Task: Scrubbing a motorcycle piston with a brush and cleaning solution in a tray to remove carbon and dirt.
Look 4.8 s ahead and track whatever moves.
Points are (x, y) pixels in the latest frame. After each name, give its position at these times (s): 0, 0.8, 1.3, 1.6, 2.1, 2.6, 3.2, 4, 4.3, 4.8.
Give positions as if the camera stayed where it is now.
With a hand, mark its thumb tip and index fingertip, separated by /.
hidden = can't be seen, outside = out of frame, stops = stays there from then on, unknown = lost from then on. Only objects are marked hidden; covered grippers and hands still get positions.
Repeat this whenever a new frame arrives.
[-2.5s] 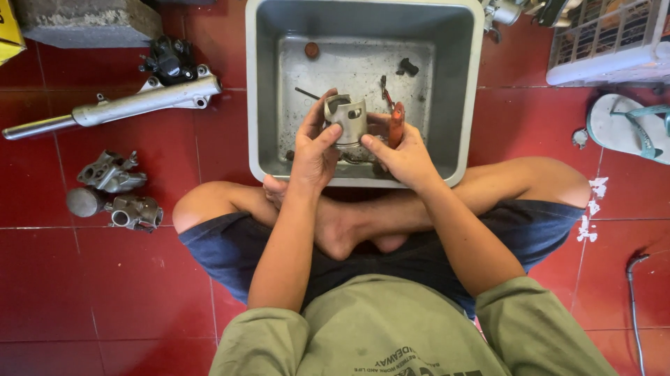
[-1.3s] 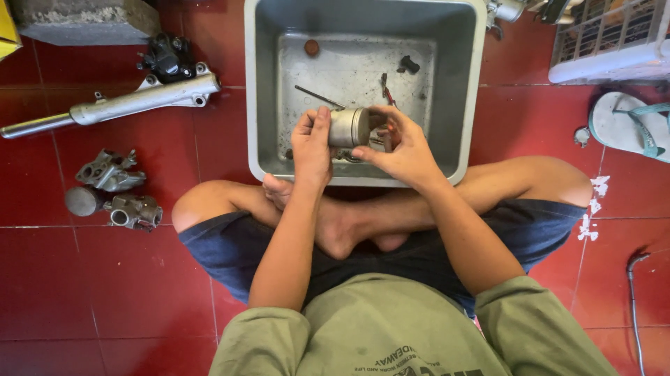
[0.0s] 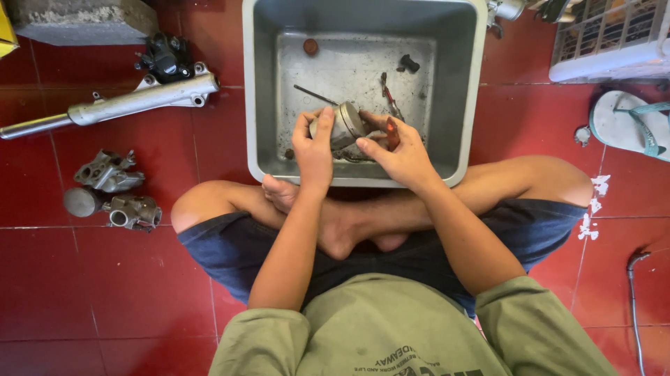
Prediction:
silver motorcycle piston: (341, 125) (345, 126) (344, 131) (337, 132) (344, 146) (347, 137) (339, 130) (340, 134) stops
orange-handled paintbrush: (392, 134) (400, 157) (384, 175) (379, 165) (401, 140) (395, 144) (377, 164) (381, 171) (393, 151) (394, 168)
left hand: (334, 110)/(326, 128) (339, 114)/(336, 113) (332, 115)/(341, 118) (315, 109)/(324, 117) (337, 118)/(344, 126) (333, 119)/(337, 128) (327, 114)/(330, 123) (317, 103)/(328, 122) (320, 104)/(329, 124) (319, 105)/(330, 118)
right hand: (359, 142)/(363, 116) (380, 140)/(387, 145) (398, 177)/(371, 149) (393, 204)/(359, 145) (384, 118)/(388, 130) (378, 148)/(373, 133) (364, 153)/(369, 148) (377, 136)/(380, 133) (372, 148)/(373, 145) (374, 148)/(373, 151)

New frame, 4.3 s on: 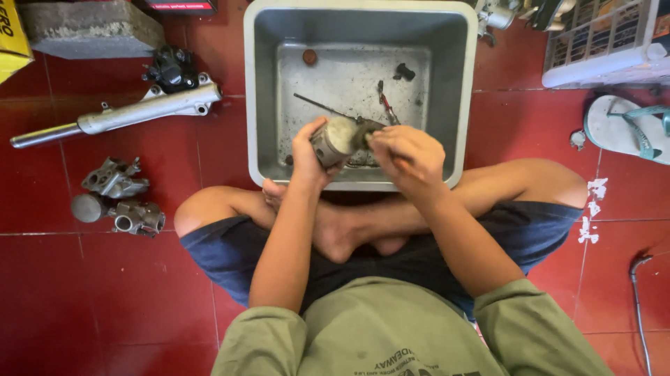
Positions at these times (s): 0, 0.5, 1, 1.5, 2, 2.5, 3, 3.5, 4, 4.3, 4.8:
silver motorcycle piston: (334, 141) (336, 140) (334, 144) (350, 158) (345, 146) (337, 149) (343, 152) (343, 151) (343, 151) (340, 151) (346, 133)
orange-handled paintbrush: (389, 154) (392, 170) (395, 149) (410, 163) (393, 161) (381, 159) (381, 165) (376, 180) (391, 146) (377, 178) (392, 156)
left hand: (319, 110)/(328, 129) (319, 111)/(329, 123) (320, 113)/(330, 125) (344, 129)/(351, 137) (331, 121)/(335, 133) (329, 117)/(343, 125) (339, 123)/(349, 130) (339, 121)/(348, 129) (337, 122)/(348, 129) (334, 119)/(347, 127) (332, 106)/(345, 121)
right hand: (369, 151)/(371, 149) (371, 151)/(371, 154) (375, 147)/(373, 144) (383, 148)/(381, 153) (374, 147)/(377, 159) (387, 173)/(365, 153) (353, 171)/(358, 167) (374, 177)/(358, 164) (380, 176)/(369, 158) (362, 163)/(370, 159) (372, 147)/(378, 145)

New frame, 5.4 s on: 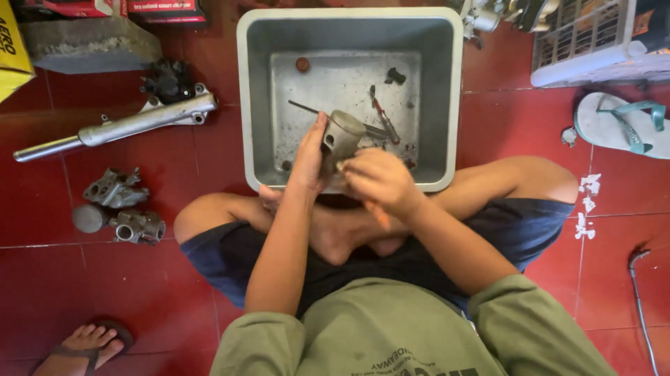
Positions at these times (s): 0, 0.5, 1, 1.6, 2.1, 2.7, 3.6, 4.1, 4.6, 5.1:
silver motorcycle piston: (341, 135) (338, 137) (341, 140) (334, 139) (344, 141) (343, 148) (333, 154) (333, 148) (333, 150) (327, 133)
orange-handled paintbrush: (360, 190) (383, 160) (370, 190) (367, 185) (401, 149) (379, 174) (372, 201) (388, 138) (383, 157) (395, 142)
left hand: (320, 113)/(335, 114) (319, 115)/(332, 118) (318, 119)/(336, 118) (312, 117)/(343, 113) (323, 120)/(346, 117) (334, 125)/(349, 123) (322, 126)/(345, 124) (321, 124)/(340, 119) (310, 125)/(331, 126) (309, 117)/(321, 106)
right hand: (365, 200)/(355, 167) (389, 205)/(359, 160) (389, 213)/(360, 164) (376, 197)/(354, 167) (398, 182)/(380, 145) (376, 176)/(363, 159) (389, 203)/(361, 172) (362, 144)/(372, 147) (361, 155)/(365, 154) (371, 137)/(371, 140)

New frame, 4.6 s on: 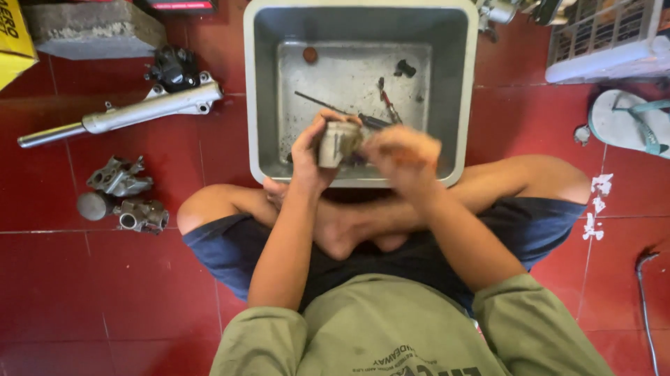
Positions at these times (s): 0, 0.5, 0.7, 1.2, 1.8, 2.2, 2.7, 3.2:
silver motorcycle piston: (338, 144) (333, 127) (332, 126) (336, 125) (338, 131) (340, 131) (330, 125) (340, 131)
orange-handled paintbrush: (389, 153) (402, 138) (388, 138) (365, 150) (363, 147) (362, 149) (364, 144) (368, 148)
left hand: (315, 119)/(336, 120) (314, 111)/(327, 99) (311, 105)/(326, 97) (317, 103)/(328, 97) (318, 106)/(336, 102) (315, 105)/(334, 101) (306, 102)/(327, 98) (313, 104)/(331, 99)
right hand: (367, 150)/(371, 149) (377, 132)/(377, 135) (374, 122)/(372, 124) (352, 151)/(355, 138) (351, 145)/(351, 136) (354, 146)/(353, 140) (363, 145)/(360, 142) (357, 143)/(353, 141)

